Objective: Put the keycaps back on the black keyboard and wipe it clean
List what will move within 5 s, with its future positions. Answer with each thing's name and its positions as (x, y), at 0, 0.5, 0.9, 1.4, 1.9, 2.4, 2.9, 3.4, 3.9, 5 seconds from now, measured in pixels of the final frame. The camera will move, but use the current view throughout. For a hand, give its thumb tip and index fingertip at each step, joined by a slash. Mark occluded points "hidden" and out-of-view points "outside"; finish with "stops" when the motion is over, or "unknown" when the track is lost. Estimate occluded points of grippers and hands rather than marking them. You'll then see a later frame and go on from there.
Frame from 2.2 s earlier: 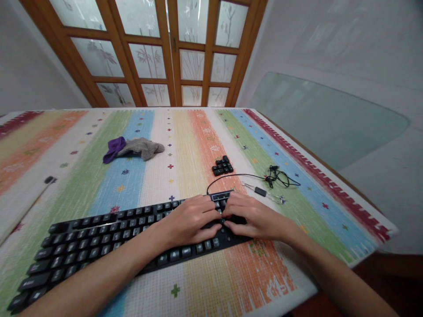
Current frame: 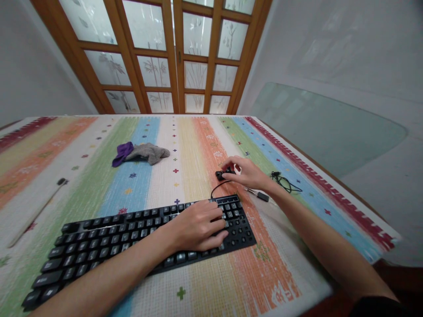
small black keycap: (223, 172) (230, 221) (232, 222) (233, 220) hidden hidden hidden hidden hidden hidden
small black keycap: hidden hidden hidden hidden hidden (224, 166) (224, 164) (235, 202) (237, 221) (237, 221)
left hand: (228, 232)/(219, 232) (228, 234)/(229, 230) (228, 237)/(230, 230) (228, 240)/(231, 229) (232, 238)/(235, 226) (230, 234)/(231, 227) (230, 237)/(231, 227) (230, 235)/(233, 226) (231, 238)/(235, 226) (231, 238)/(237, 224)
right hand: (223, 175)/(222, 172) (236, 227)/(234, 226) (238, 226)/(235, 226) (238, 224)/(234, 228) (236, 185)/(232, 187) (226, 166)/(224, 169) (224, 164)/(223, 163) (238, 203)/(236, 200) (244, 224)/(238, 222) (245, 227)/(236, 226)

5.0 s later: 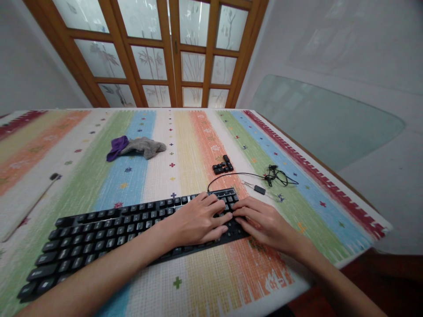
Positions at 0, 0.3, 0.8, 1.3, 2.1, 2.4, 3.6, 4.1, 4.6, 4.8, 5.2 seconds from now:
small black keycap: hidden hidden hidden hidden hidden hidden (215, 168) (214, 167) (215, 175) (222, 202) (223, 225)
left hand: (227, 230)/(233, 216) (227, 229)/(231, 217) (226, 230)/(230, 220) (228, 235)/(235, 218) (228, 236)/(234, 218) (229, 237)/(234, 219) (225, 228)/(221, 227) (224, 226)/(214, 229) (223, 231)/(210, 232) (222, 234)/(210, 233) (224, 229)/(218, 231)
right hand: (241, 219)/(231, 219) (242, 217)/(232, 219) (242, 218)/(235, 219) (242, 217)/(233, 218) (240, 216)/(235, 223) (238, 215)/(234, 223) (228, 187)/(225, 191) (215, 166)/(214, 169) (216, 175)/(215, 174) (227, 207)/(223, 202) (230, 231)/(224, 232)

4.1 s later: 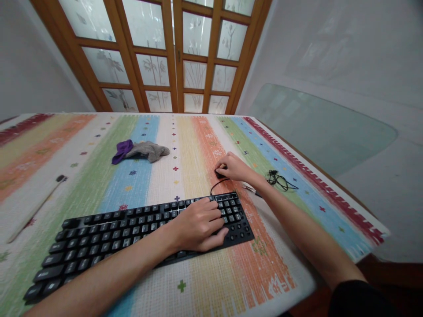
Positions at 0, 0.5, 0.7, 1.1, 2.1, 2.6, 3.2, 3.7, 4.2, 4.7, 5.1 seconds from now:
small black keycap: (217, 171) (219, 179) (227, 205) (227, 228) stops
small black keycap: hidden hidden hidden hidden hidden hidden hidden (221, 169) (219, 170) (235, 195) (234, 227)
left hand: (228, 229)/(218, 232) (227, 234)/(214, 235) (226, 237)/(214, 236) (227, 232)/(222, 234) (228, 230)/(224, 234) (229, 241)/(222, 239) (228, 245)/(223, 239) (227, 241)/(225, 235) (225, 233)/(224, 231) stops
right hand: (218, 170)/(217, 173) (220, 179)/(218, 178) (230, 210)/(227, 206) (233, 234)/(228, 235) (233, 232)/(231, 236) (232, 232)/(235, 242) (232, 224)/(232, 231) (223, 169)/(221, 173) (221, 169)/(217, 170) (237, 195)/(234, 192) (241, 230)/(233, 228)

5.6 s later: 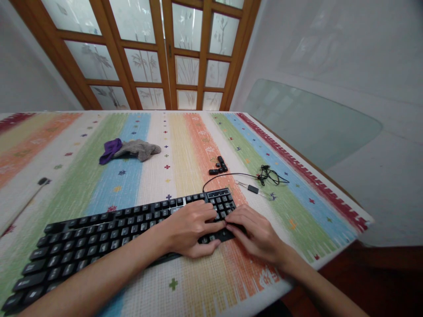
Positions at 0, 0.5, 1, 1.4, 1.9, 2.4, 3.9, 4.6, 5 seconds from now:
small black keycap: hidden hidden hidden hidden (215, 162) (219, 165) (233, 221) hidden hidden
left hand: (219, 242)/(226, 230) (223, 243)/(225, 228) (223, 242)/(225, 229) (222, 231)/(222, 227) (203, 211)/(224, 206) (215, 218)/(225, 210) (227, 250)/(234, 225) (224, 243)/(233, 224) (225, 237)/(229, 220)
right hand: (233, 226)/(225, 224) (232, 223)/(227, 224) (231, 220)/(226, 228) (224, 177)/(223, 178) (215, 165)/(215, 169) (219, 168)/(217, 165) (240, 223)/(232, 224) (225, 162)/(224, 163) (221, 157)/(219, 154)

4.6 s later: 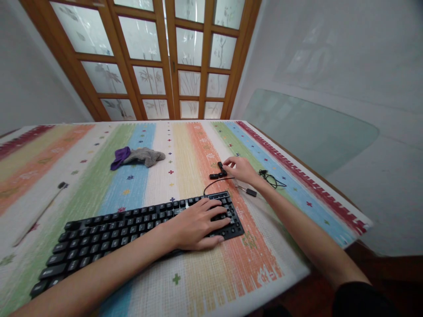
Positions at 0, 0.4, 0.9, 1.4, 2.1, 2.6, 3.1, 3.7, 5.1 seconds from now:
long black keycap: (220, 165) (220, 161) (236, 201) (236, 204) (235, 207) (235, 209) (235, 208) (234, 209) hidden
left hand: (224, 241)/(232, 224) (224, 235)/(228, 220) (231, 213)/(235, 204) (232, 215)/(236, 208) (235, 214)/(235, 209) (237, 215)/(234, 209) (237, 215)/(235, 208) (235, 214)/(234, 210) (235, 220)/(239, 217)
right hand: (224, 167)/(223, 168) (221, 163)/(219, 160) (238, 202)/(237, 197) (234, 208)/(232, 206) (237, 211)/(233, 212) (236, 213)/(234, 211) (235, 213)/(234, 209) (235, 209)/(235, 214) (225, 174)/(220, 169)

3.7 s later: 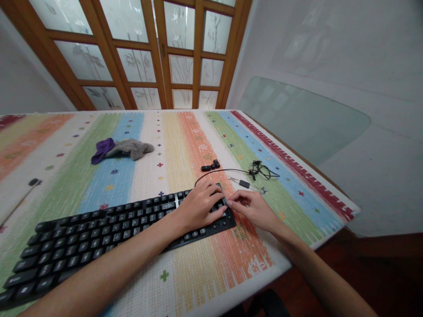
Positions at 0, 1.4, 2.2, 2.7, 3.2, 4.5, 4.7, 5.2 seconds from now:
long black keycap: (216, 164) (216, 162) (234, 196) (231, 218) stops
left hand: (227, 207)/(226, 202) (226, 213)/(231, 210) (227, 220)/(232, 210) (223, 220)/(233, 218) (224, 224)/(233, 221) (210, 206)/(217, 200) (206, 211)/(213, 202) (203, 211)/(211, 203)
right hand: (227, 202)/(227, 207) (218, 166)/(213, 161) (237, 203)/(232, 190) (235, 228)/(229, 213) (235, 225)/(228, 212) (239, 204)/(233, 202) (230, 215)/(225, 208) (233, 214)/(228, 203)

